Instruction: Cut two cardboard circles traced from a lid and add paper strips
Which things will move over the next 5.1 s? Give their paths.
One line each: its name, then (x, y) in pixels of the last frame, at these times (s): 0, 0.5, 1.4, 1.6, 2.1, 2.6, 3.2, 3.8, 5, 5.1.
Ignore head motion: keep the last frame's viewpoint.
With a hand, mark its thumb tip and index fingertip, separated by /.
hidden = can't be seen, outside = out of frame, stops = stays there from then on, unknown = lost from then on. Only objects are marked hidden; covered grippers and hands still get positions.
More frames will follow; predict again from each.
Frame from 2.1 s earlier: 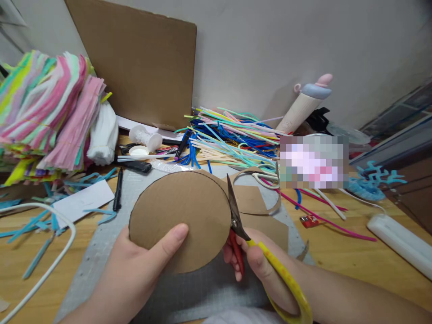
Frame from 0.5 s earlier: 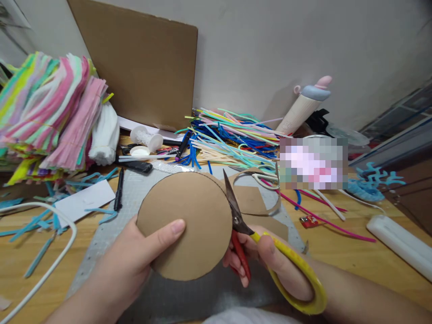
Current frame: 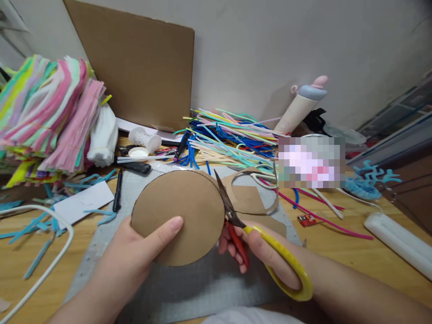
scissors with red and yellow handles: (238, 223) (241, 231) (243, 227) (243, 230) (243, 229) (243, 232) (241, 221) (238, 231) stops
brown cardboard circle: (178, 218) (181, 224) (172, 223) (179, 230) (182, 231) (183, 233) (184, 210) (178, 220) (174, 222) (173, 222)
left hand: (187, 214)/(185, 205) (190, 217)/(186, 209) (179, 217)/(171, 196) (187, 223)/(178, 212) (188, 225)/(183, 209) (187, 227)/(183, 211) (171, 211)/(181, 202) (185, 210)/(182, 205) (182, 211)/(175, 198) (182, 212)/(175, 198)
right hand: (249, 230)/(224, 254) (253, 242)/(232, 266) (252, 240)/(245, 262) (258, 249)/(235, 258) (258, 254)/(235, 260) (251, 251)/(240, 264) (244, 234)/(242, 255) (240, 250)/(227, 255) (245, 252)/(245, 267) (244, 249)/(239, 264)

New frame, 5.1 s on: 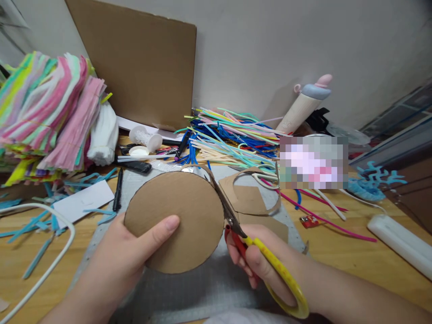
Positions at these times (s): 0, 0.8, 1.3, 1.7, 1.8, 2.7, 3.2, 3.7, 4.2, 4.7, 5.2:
scissors with red and yellow handles: (241, 234) (242, 228) (242, 234) (243, 236) (243, 237) (241, 236) (248, 200) (277, 208) (351, 212) (325, 210) (297, 198)
brown cardboard circle: (174, 222) (183, 230) (181, 230) (177, 231) (176, 231) (171, 231) (148, 188) (157, 175) (185, 216) (187, 218) (189, 219)
thin curved cardboard trimming: (205, 168) (205, 166) (206, 169) (208, 169) (209, 169) (203, 175) (209, 184) (216, 242) (279, 232) (254, 200) (254, 200)
left hand: (183, 213)/(176, 198) (185, 218)/(185, 206) (189, 223)/(181, 214) (182, 226)/(174, 210) (181, 226)/(173, 208) (174, 220)/(172, 203) (150, 186)/(150, 181) (146, 186)/(153, 183) (176, 214)/(175, 205) (198, 249)/(191, 194) (197, 250)/(197, 199)
right hand: (248, 252)/(241, 266) (255, 239)/(233, 260) (250, 247)/(238, 267) (250, 251)/(250, 271) (250, 255)/(253, 274) (245, 254)/(255, 274) (225, 214)/(226, 207) (232, 223)/(240, 223) (312, 213)/(313, 212) (315, 213)/(325, 219) (287, 200)/(287, 193)

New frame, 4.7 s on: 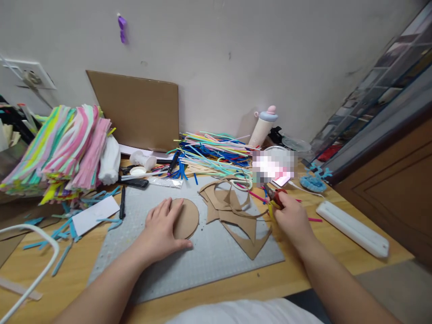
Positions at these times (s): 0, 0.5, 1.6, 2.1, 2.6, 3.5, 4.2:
scissors with red and yellow handles: (274, 200) (253, 192) (277, 190) (278, 187) (275, 186) (272, 186) (269, 187)
long white paper strip: (145, 154) (145, 154) (145, 154) (145, 154) (145, 154) (161, 155) (138, 148)
right hand: (269, 202)/(275, 206) (246, 195)/(249, 191) (265, 186)/(264, 190) (264, 185)/(263, 190) (261, 185)/(261, 190) (257, 187)/(256, 193) (255, 187)/(254, 195)

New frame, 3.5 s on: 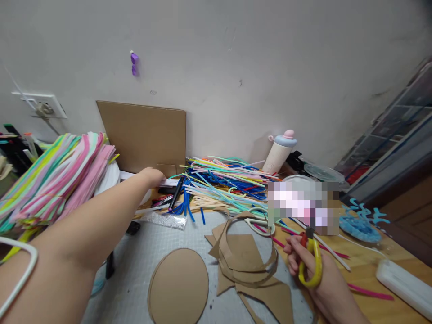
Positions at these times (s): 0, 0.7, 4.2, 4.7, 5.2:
scissors with red and yellow handles: (310, 239) (306, 241) hidden outside outside
long white paper strip: (166, 183) (141, 176) outside hidden outside
bunch of cardboard scraps: (251, 277) (251, 277) (251, 277) (251, 277) (265, 284)
left hand: (168, 178)/(168, 174) (171, 181)/(172, 175) outside outside (251, 320)/(243, 240)

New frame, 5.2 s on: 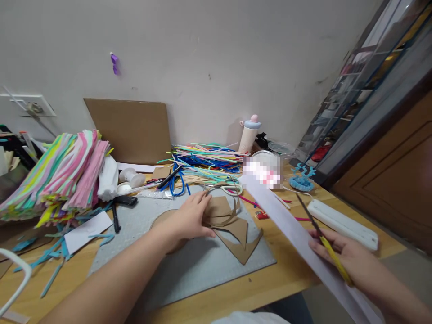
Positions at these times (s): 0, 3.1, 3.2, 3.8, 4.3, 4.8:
scissors with red and yellow handles: (320, 236) (244, 226) (238, 220) (241, 218) (225, 240) (227, 242)
brown cardboard circle: (167, 229) (167, 229) (167, 229) (177, 247) (171, 254) (165, 252)
long white paper strip: (307, 245) (250, 243) (245, 239) (242, 232) (223, 254) (219, 253)
right hand: (305, 244)/(301, 235) (243, 233)/(245, 235) (236, 227)/(240, 229) (238, 225)/(244, 227) (231, 246)/(227, 248) (231, 249)/(230, 251)

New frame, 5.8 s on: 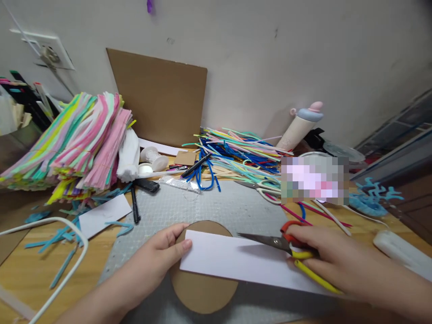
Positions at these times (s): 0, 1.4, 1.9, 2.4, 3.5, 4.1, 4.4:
scissors with red and yellow handles: (287, 247) (253, 277) (250, 279) (248, 284) outside (340, 282) (346, 281)
brown cardboard circle: (205, 267) (206, 258) (206, 260) (208, 268) (206, 277) (203, 277) (208, 283)
long white paper strip: (287, 266) (289, 245) (293, 244) (292, 245) (309, 258) (291, 239) (306, 246)
left hand: (197, 239)/(206, 233) (196, 239)/(205, 230) (198, 236)/(206, 226) (207, 246)/(212, 234) (201, 243)/(210, 236) (193, 252)/(203, 229) (193, 256)/(204, 233)
right hand: (302, 256)/(297, 258) (262, 259)/(238, 246) (259, 259)/(234, 247) (257, 262)/(232, 251) outside (315, 265)/(303, 259) (315, 264)/(318, 273)

